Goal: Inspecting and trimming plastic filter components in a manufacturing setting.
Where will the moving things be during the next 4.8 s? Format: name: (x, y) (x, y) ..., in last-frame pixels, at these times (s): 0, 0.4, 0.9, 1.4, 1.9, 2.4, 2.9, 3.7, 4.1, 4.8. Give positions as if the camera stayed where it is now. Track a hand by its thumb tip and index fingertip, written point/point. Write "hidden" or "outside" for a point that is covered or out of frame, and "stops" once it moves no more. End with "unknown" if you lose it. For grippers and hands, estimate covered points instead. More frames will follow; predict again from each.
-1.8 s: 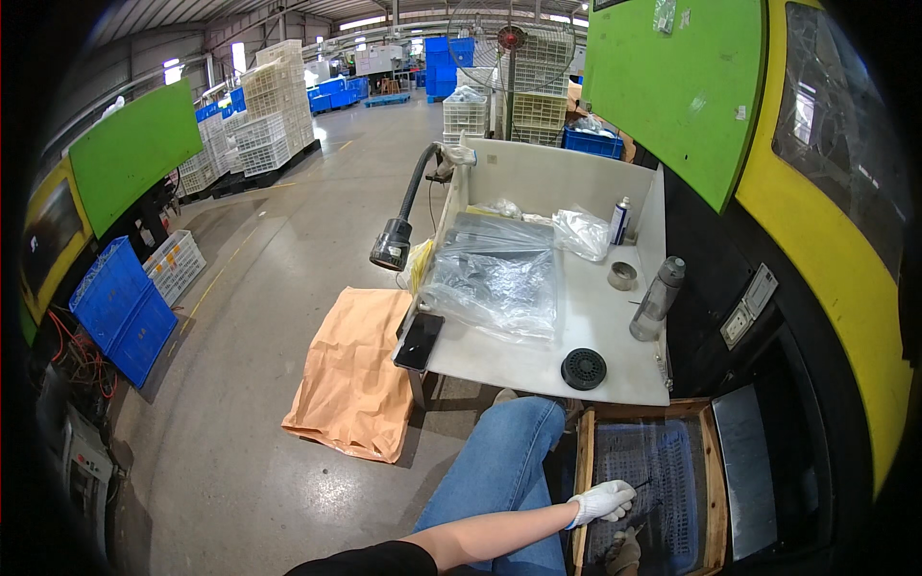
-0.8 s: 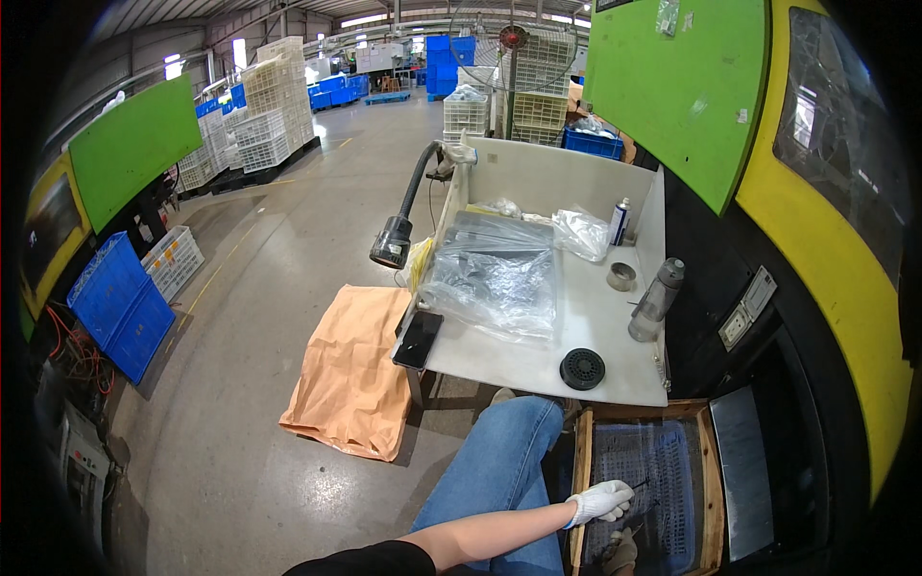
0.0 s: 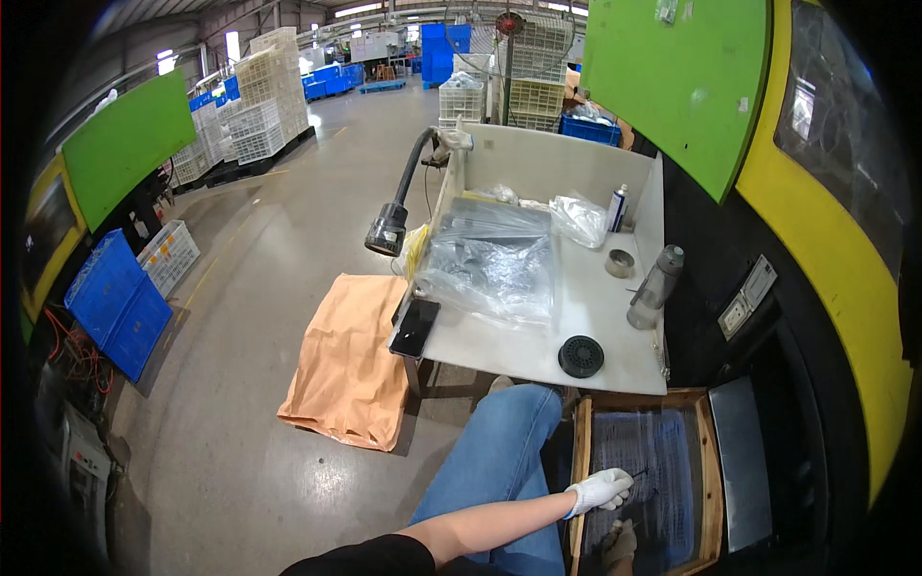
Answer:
round black plastic filter grille: hidden hidden hidden (659, 462) (659, 462) (641, 444) (663, 422) (614, 471) (606, 479) (608, 481)
thin black plastic sprue: (638, 474) (638, 473) (638, 472) (617, 483) hidden hidden hidden hidden hidden hidden
small metal trimming knife: hidden hidden hidden hidden (660, 496) (643, 478) (645, 478) (650, 478) (645, 479) (649, 471)
left hand: (630, 482)/(632, 485) (620, 476)/(623, 475) (616, 470)/(614, 464) (612, 463)/(607, 453) (604, 452)/(599, 442) (609, 456)/(605, 448) (624, 453)/(635, 447) (618, 457)/(613, 471) (622, 455)/(622, 470) (621, 457)/(620, 467)
right hand: (630, 520)/(618, 524) (637, 526)/(632, 523) (688, 540)/(669, 543) (670, 536)/(653, 543) (648, 488)/(653, 496) (624, 479)/(632, 483) (650, 487)/(661, 476) (635, 467)/(625, 480) (630, 470)/(623, 482) (634, 462)/(628, 474)

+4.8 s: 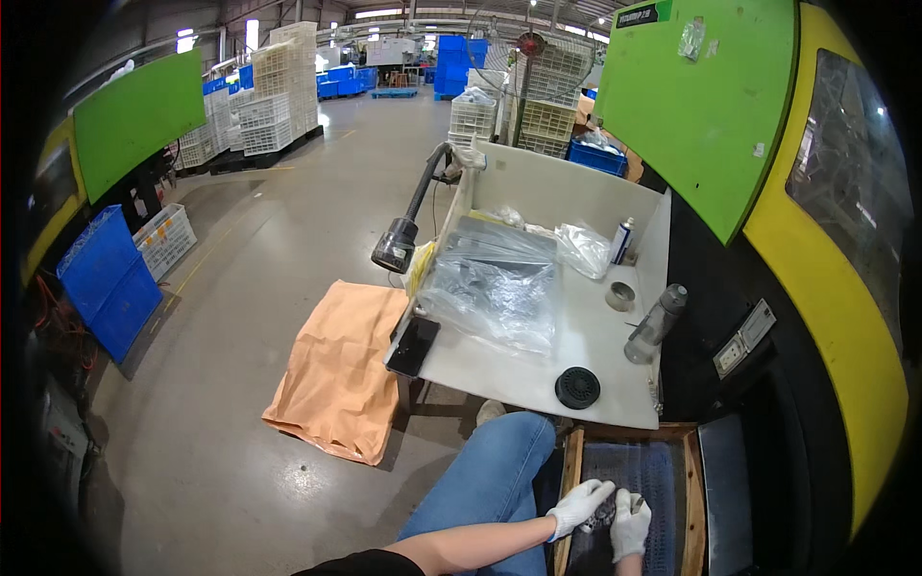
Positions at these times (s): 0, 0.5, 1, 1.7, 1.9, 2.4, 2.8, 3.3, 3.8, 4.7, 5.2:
round black plastic filter grille: (601, 513) (608, 522) (597, 394) (578, 384) (578, 384) (578, 384) (578, 384) (578, 384) (578, 384) (578, 384) hidden
round black plastic filter grille: hidden hidden hidden (625, 528) (626, 530) (625, 519) (623, 511) (604, 513) (595, 523) (606, 515) (577, 386)
small metal trimming knife: (637, 503) (649, 507) (623, 396) hidden hidden hidden hidden (643, 518) (629, 510) (642, 487) (601, 383)
left hand: (610, 487)/(608, 497) (622, 495)/(617, 510) (607, 480)/(610, 492) (604, 479)/(607, 490) (605, 481)/(606, 491) (610, 490)/(616, 509) (618, 506)/(622, 505) (608, 487)/(611, 500) (618, 493)/(616, 505) (613, 476)/(617, 488) (624, 497)/(622, 509)
right hand: (623, 494)/(616, 504) (623, 502)/(615, 511) (606, 397)/(607, 403) (616, 540)/(642, 534) (616, 542)/(636, 538) (648, 524)/(647, 519) (668, 521)/(658, 520) (630, 504)/(620, 509) (619, 501)/(609, 513) (628, 481)/(618, 485) (590, 387)/(608, 385)

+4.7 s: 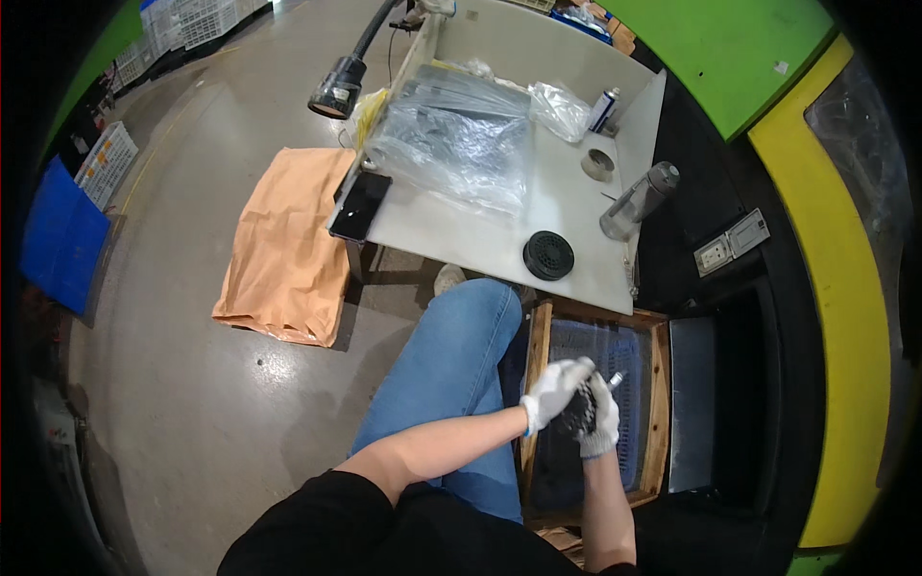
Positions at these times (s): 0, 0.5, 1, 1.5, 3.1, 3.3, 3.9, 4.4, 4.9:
round black plastic filter grille: (576, 408) (547, 255) (541, 253) (550, 254) stops
small metal trimming knife: (615, 380) (574, 256) (535, 236) hidden (566, 452) stops
left hand: (585, 364)/(588, 377) (595, 389)/(591, 401) (603, 419)/(603, 425) (600, 409)/(598, 416) (584, 407)/(584, 414) stops
right hand: (600, 371)/(590, 375) (562, 258)/(581, 259) (538, 277)/(538, 233) (608, 324)/(610, 317) (550, 466)/(545, 453) (559, 454)/(548, 451) (563, 452)/(558, 459) stops

